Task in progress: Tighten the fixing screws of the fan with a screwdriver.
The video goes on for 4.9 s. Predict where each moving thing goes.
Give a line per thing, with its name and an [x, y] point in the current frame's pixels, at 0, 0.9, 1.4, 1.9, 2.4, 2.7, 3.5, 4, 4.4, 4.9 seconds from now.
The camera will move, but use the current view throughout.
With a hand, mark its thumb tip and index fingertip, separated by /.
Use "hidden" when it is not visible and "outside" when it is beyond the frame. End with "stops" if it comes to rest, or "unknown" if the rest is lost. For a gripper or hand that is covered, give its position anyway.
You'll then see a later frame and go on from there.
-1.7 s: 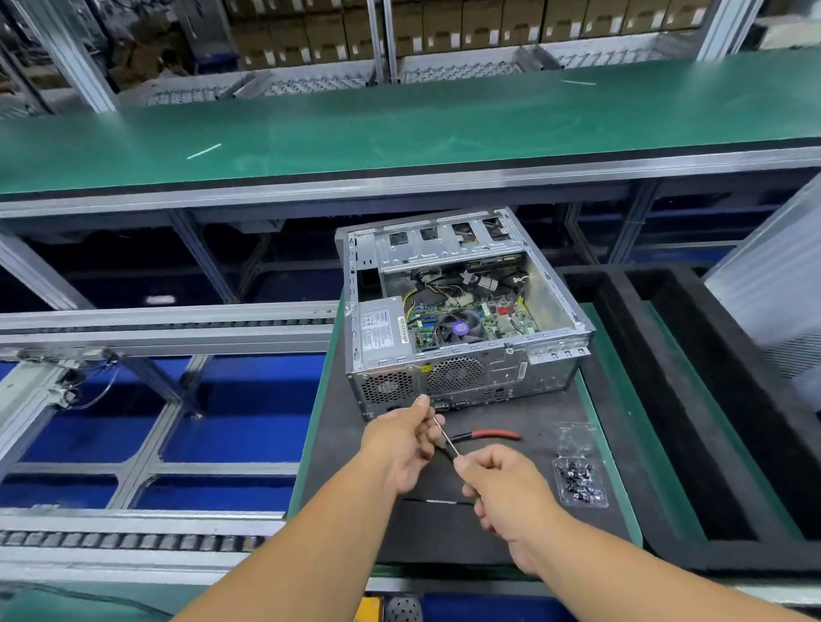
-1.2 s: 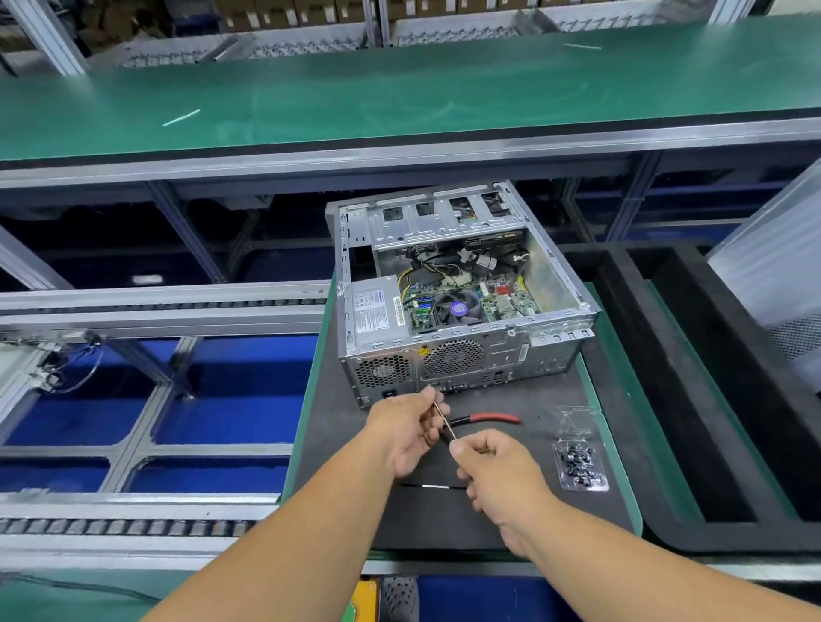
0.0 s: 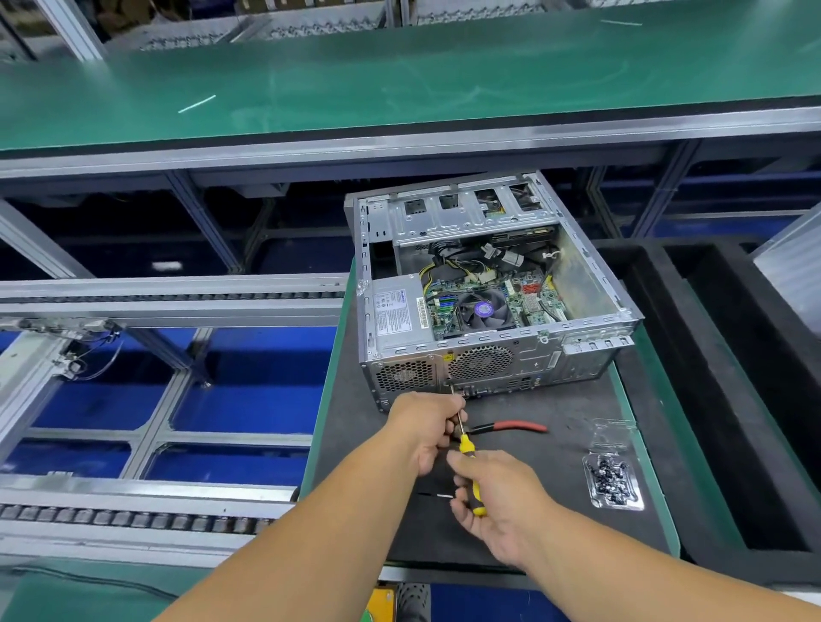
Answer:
yellow and black screwdriver: [467, 446] [469, 449] [469, 446] [497, 444] [534, 438] [529, 441] [540, 436] [529, 441] [528, 434] [537, 439]
left hand: [460, 403]/[464, 408] [467, 449]/[473, 460] [490, 308]/[451, 302] [506, 353]/[440, 343] [539, 345]/[481, 349] [541, 345]/[480, 349] [537, 343]/[476, 348] [537, 344]/[478, 349] [536, 344]/[477, 347] [560, 307]/[485, 340]
right hand: [445, 456]/[451, 459] [469, 451]/[449, 451] [462, 463]/[465, 455] [499, 453]/[506, 446] [559, 441]/[544, 448] [545, 452]/[536, 454] [554, 438]/[551, 448] [544, 438]/[536, 457] [528, 438]/[536, 450] [522, 452]/[535, 434]

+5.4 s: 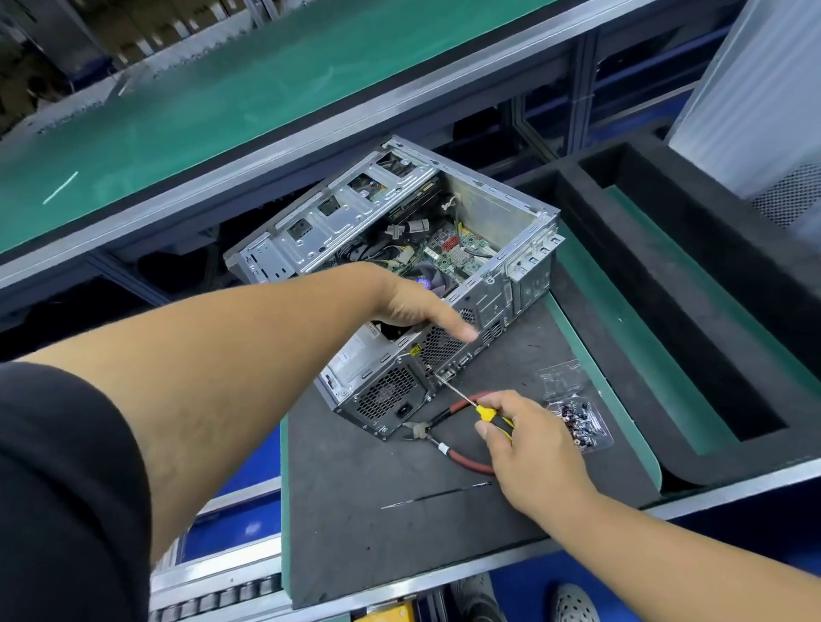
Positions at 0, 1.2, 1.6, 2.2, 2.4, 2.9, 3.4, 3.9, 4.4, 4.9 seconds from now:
left hand: [475, 342]/[450, 333] [449, 339]/[436, 332] [450, 340]/[434, 330] [445, 337]/[430, 322] [445, 339]/[428, 322] [444, 337]/[432, 320] [445, 340]/[434, 327] stops
right hand: [481, 422]/[476, 404] [477, 411]/[473, 418] [475, 427]/[487, 406] [500, 419]/[508, 407] [504, 418]/[498, 414] [503, 414]/[497, 414] [495, 415]/[497, 426] [481, 409]/[487, 412] [494, 416]/[491, 421] [505, 435]/[501, 431]

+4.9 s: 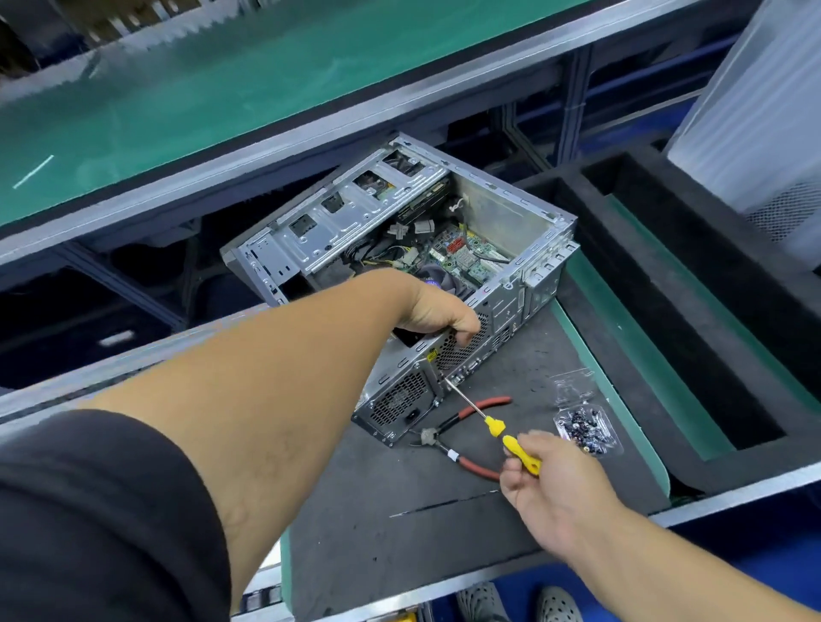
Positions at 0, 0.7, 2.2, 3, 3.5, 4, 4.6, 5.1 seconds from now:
yellow and black screwdriver: [495, 426] [496, 424] [584, 349] [558, 351] [569, 363] [561, 368] [553, 368] [546, 376]
left hand: [460, 345]/[449, 332] [461, 343]/[444, 328] [491, 371]/[510, 355] [494, 337]/[499, 345] [503, 336]/[503, 343] [497, 339]/[503, 342] [492, 344]/[506, 336] [510, 355]/[522, 351]
right hand: [518, 443]/[515, 438] [522, 437]/[515, 445] [603, 355]/[590, 351] [585, 357]/[563, 352] [597, 371]/[574, 367] [582, 379]/[566, 377] [567, 380]/[556, 382] [560, 379]/[539, 385]

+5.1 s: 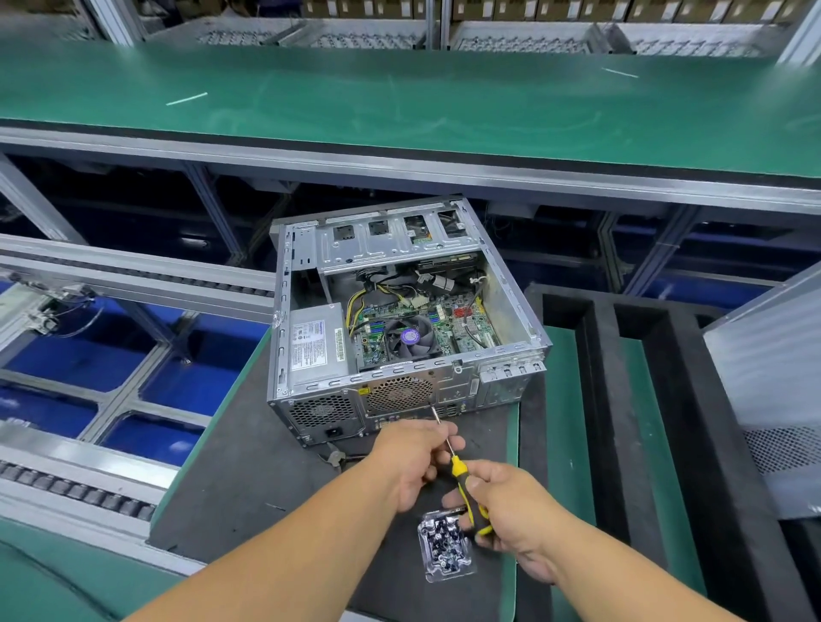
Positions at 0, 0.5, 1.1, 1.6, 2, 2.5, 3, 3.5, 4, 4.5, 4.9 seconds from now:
left hand: [442, 431]/[453, 434] [448, 424]/[445, 433] [444, 425]/[449, 431] [441, 422]/[443, 431] [444, 422]/[441, 431] [447, 419]/[441, 430] [440, 420]/[444, 424] [442, 417]/[441, 426] [444, 413]/[443, 424] [446, 414]/[445, 422] [436, 411]/[446, 419]
right hand: [465, 476]/[445, 470] [457, 486]/[448, 481] [455, 503]/[475, 511] [460, 503]/[468, 519] [450, 512]/[454, 522] [452, 510]/[452, 521] [451, 506]/[451, 513] [445, 512]/[463, 521] [457, 497]/[452, 513] [461, 492]/[440, 515] [467, 490]/[442, 512]

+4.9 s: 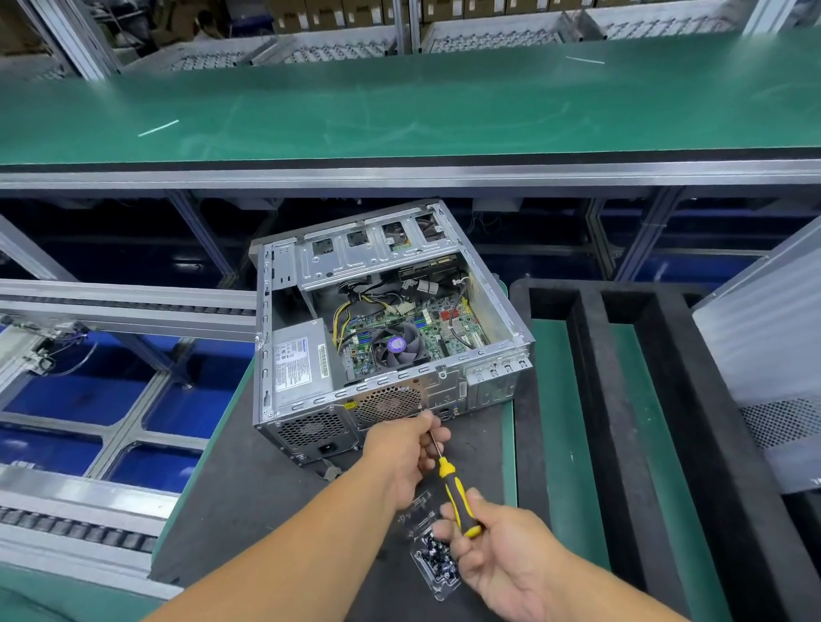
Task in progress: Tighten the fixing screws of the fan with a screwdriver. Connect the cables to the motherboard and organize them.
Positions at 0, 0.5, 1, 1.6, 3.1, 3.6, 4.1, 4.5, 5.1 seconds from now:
yellow and black screwdriver: [445, 468] [444, 468] [448, 466] [534, 486] [441, 477] [461, 524] [473, 507] [456, 510] [460, 540]
open metal computer case: [386, 330] [386, 330] [386, 330] [386, 330] [386, 330] [386, 330] [382, 325] [371, 340] [347, 349]
red-handled cutting pliers: [335, 475] [335, 475] [335, 475] [335, 475] [362, 496] [420, 512] [395, 521] stops
clear plastic screw box: [434, 554] [434, 554] [434, 554] [474, 536] [531, 505] stops
left hand: [428, 417]/[438, 424] [433, 415]/[431, 424] [421, 437]/[424, 451] [465, 477]/[475, 470] [354, 531]/[362, 519] [406, 522]/[412, 523] [378, 380]/[370, 359] [316, 407]/[311, 411] [275, 409]/[291, 398]
right hand: [463, 495]/[439, 520] [464, 497]/[441, 515] [453, 488]/[439, 510] [545, 514]/[540, 524] [430, 491]/[448, 523] [451, 538]/[464, 572] [466, 525]/[473, 545] [451, 524]/[469, 535] [458, 548]/[465, 560]

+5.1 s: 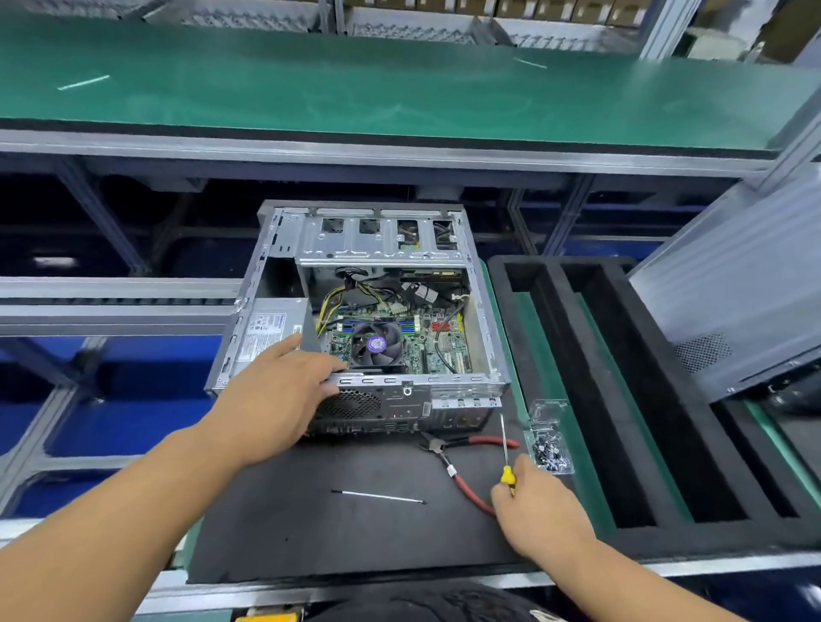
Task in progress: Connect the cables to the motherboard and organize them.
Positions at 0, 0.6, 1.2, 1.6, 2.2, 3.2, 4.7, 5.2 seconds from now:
yellow and black screwdriver: [508, 475] [487, 448] stops
thin black cable: [443, 357] [443, 357] [395, 386] [421, 370] [444, 380] [438, 371] stops
left hand: [329, 381]/[338, 370] [317, 401]/[329, 388] [341, 386]/[347, 380] [335, 389]/[374, 409] [402, 394]/[403, 406] [422, 366]/[418, 373] [394, 401]/[403, 385] [400, 401]/[395, 394]
right hand: [506, 482]/[516, 490] [508, 439]/[505, 418] [396, 379]/[385, 375] [410, 322]/[406, 318] [437, 298]/[434, 292] stops

